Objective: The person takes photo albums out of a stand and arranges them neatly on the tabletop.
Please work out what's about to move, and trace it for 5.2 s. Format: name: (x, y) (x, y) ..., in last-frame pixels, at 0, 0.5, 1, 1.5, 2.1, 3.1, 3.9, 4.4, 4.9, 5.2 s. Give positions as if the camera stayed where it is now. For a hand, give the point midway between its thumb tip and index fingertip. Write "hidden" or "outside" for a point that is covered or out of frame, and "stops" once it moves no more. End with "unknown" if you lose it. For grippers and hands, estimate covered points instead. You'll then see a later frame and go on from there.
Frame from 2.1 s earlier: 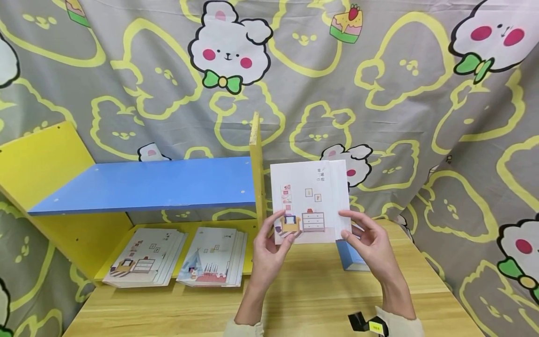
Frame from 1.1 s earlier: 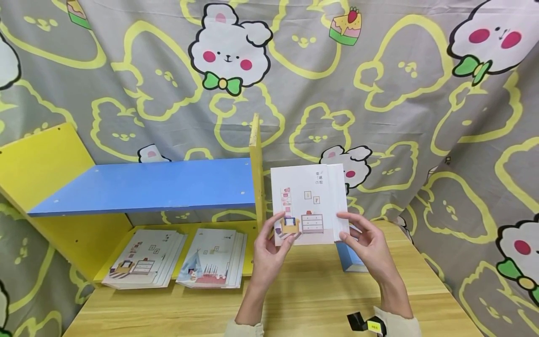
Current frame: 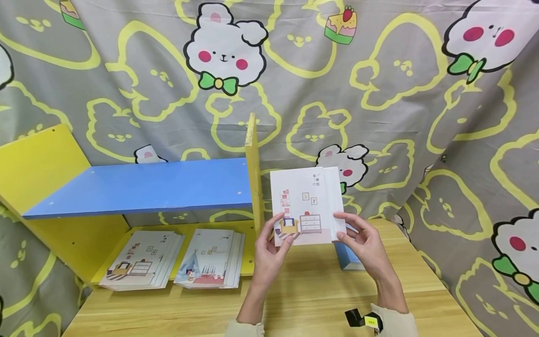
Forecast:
white photo album with dresser illustration: (307, 206) (308, 207) (308, 207) (307, 209) (307, 210) (307, 214) (306, 218) (305, 221) (304, 226) (304, 228)
left hand: (289, 226) (290, 227) (290, 227) (290, 228) (290, 229) (291, 231) (293, 233) (293, 235) (293, 237) (293, 240)
right hand: (338, 226) (338, 227) (338, 227) (337, 226) (336, 228) (334, 231) (332, 232) (331, 234) (330, 238) (330, 240)

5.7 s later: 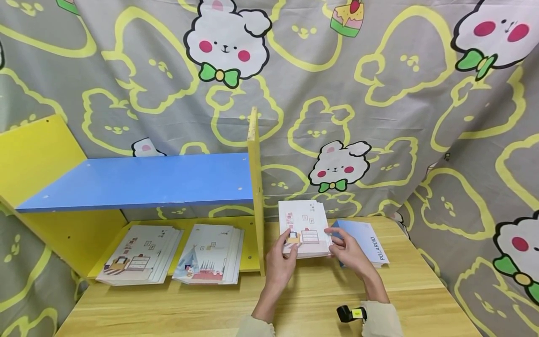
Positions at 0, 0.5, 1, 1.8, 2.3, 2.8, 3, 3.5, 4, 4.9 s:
white photo album with dresser illustration: (305, 228) (304, 230) (304, 232) (304, 238) (303, 241) stops
left hand: (293, 239) (293, 240) (292, 242) (292, 246) stops
right hand: (329, 240) (328, 241) (328, 244) (326, 248) (326, 250) (326, 251) (327, 252) (327, 255) (327, 254) (327, 246)

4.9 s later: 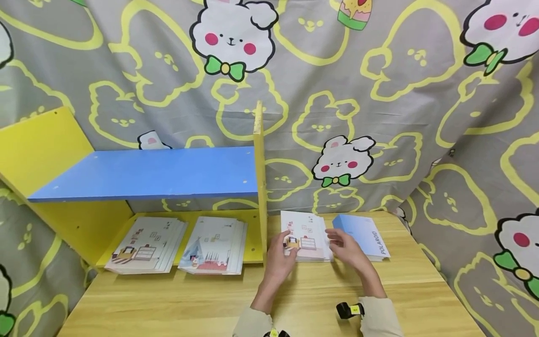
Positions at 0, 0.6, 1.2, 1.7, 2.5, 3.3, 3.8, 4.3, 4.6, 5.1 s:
left hand: (293, 242) (292, 249) (294, 258) (283, 265) (263, 269) (239, 262) (216, 255) (198, 253) (190, 252) (177, 253)
right hand: (329, 240) (331, 240) (326, 247) (322, 254) (301, 262) (287, 267) (277, 268) (264, 268) (259, 267) (252, 268)

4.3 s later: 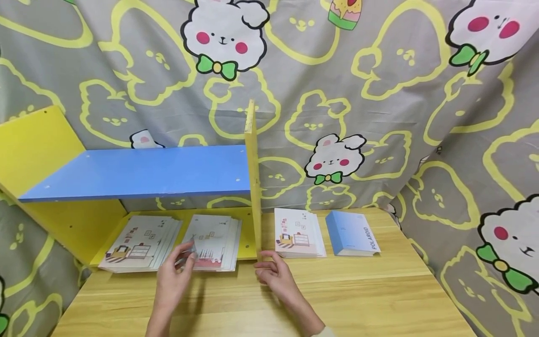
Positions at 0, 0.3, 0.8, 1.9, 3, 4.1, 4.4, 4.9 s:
white photo album with blue tent illustration: (209, 242) (209, 242) (209, 242) (209, 243) (209, 243) (206, 247) (206, 249) (204, 253)
left hand: (192, 251) (184, 250) (171, 251) (179, 252) (186, 252) (185, 257) (186, 256) (182, 262)
right hand: (257, 264) (252, 264) (245, 265) (232, 260) (222, 261) (224, 267) (226, 269) (230, 263)

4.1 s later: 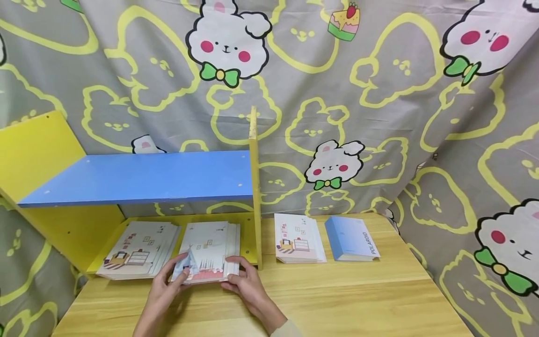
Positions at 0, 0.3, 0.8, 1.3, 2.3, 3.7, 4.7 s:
white photo album with blue tent illustration: (207, 252) (207, 254) (205, 258) (205, 262) (207, 261) (215, 252) (239, 241)
left hand: (186, 263) (187, 262) (183, 267) (182, 274) (185, 277) (194, 273) (223, 263)
right hand: (225, 272) (227, 274) (231, 268) (234, 265) (235, 267) (247, 262) (275, 252)

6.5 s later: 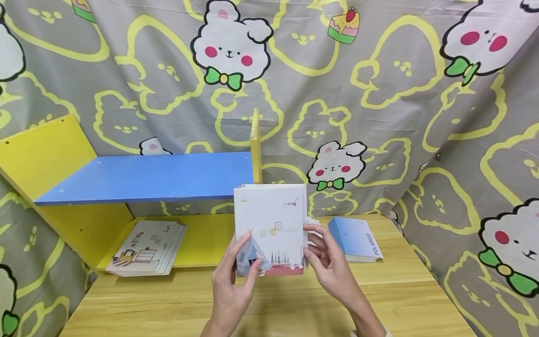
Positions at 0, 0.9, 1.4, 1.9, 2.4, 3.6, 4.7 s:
white photo album with blue tent illustration: (270, 230) (285, 227) (292, 230) (298, 236) (305, 241) (308, 254) (309, 259)
left hand: (255, 249) (262, 244) (267, 245) (274, 251) (280, 257) (285, 266) (287, 271)
right hand: (305, 241) (320, 237) (326, 241) (332, 247) (337, 252) (337, 262) (337, 266)

